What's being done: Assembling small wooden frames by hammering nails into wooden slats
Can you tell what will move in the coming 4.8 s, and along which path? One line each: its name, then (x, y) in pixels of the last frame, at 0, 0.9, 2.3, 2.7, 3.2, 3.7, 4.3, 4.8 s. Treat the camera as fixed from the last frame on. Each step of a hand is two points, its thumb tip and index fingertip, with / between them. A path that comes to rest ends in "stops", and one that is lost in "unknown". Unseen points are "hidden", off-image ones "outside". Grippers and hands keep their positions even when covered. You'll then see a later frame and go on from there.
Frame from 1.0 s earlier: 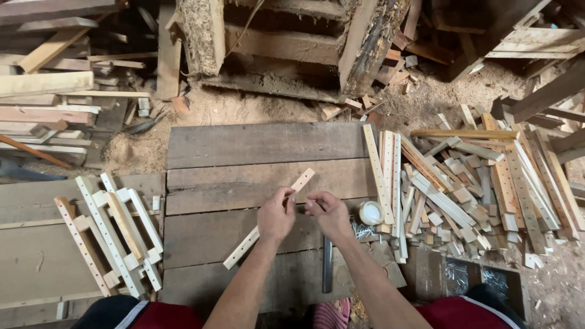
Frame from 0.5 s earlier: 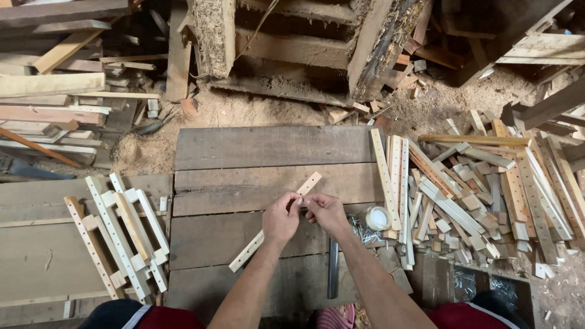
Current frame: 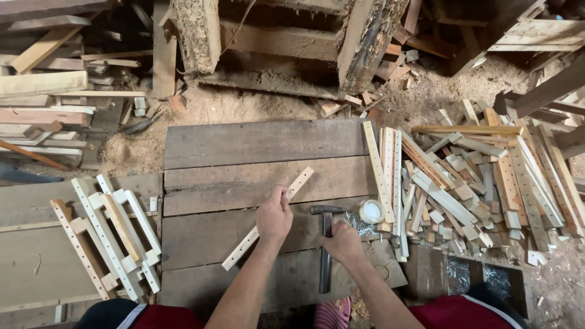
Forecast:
pale wooden slat with drilled holes: (268, 218) (268, 220) (267, 219) (268, 220) (269, 220) (257, 204) (253, 229) (245, 239)
dark metal hammer: (326, 243) (312, 211) (302, 208) (305, 204) (304, 211) (320, 230) stops
left hand: (286, 198)/(288, 194) (288, 195)/(291, 196) (289, 200)/(286, 194) (289, 199)/(285, 198) (290, 203)/(286, 198) (261, 185)/(256, 189) (290, 217)/(288, 211) (268, 216)/(265, 210)
right hand: (313, 240)/(332, 239) (320, 226)/(312, 227) (308, 220)/(309, 236) (311, 220)/(313, 234) (307, 222)/(309, 233) (306, 228)/(307, 224) (329, 213)/(332, 219) (346, 225)/(351, 225)

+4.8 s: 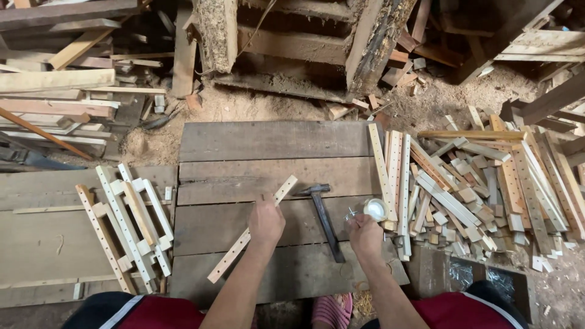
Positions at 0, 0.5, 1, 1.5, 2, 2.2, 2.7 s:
pale wooden slat with drilled holes: (252, 229) (257, 217) stops
dark metal hammer: (325, 222) (325, 222) (325, 222) (323, 211) (325, 204) (321, 193) (306, 199)
left hand: (275, 208)/(272, 202) (283, 199)/(278, 193) (283, 191)/(284, 188) (280, 190)/(283, 187) stops
right hand: (350, 222)/(355, 223) (334, 202)/(336, 202) (292, 192)/(285, 185) (313, 204)/(322, 198) (322, 213)/(325, 216) (322, 205)/(319, 208) (310, 213)/(311, 193)

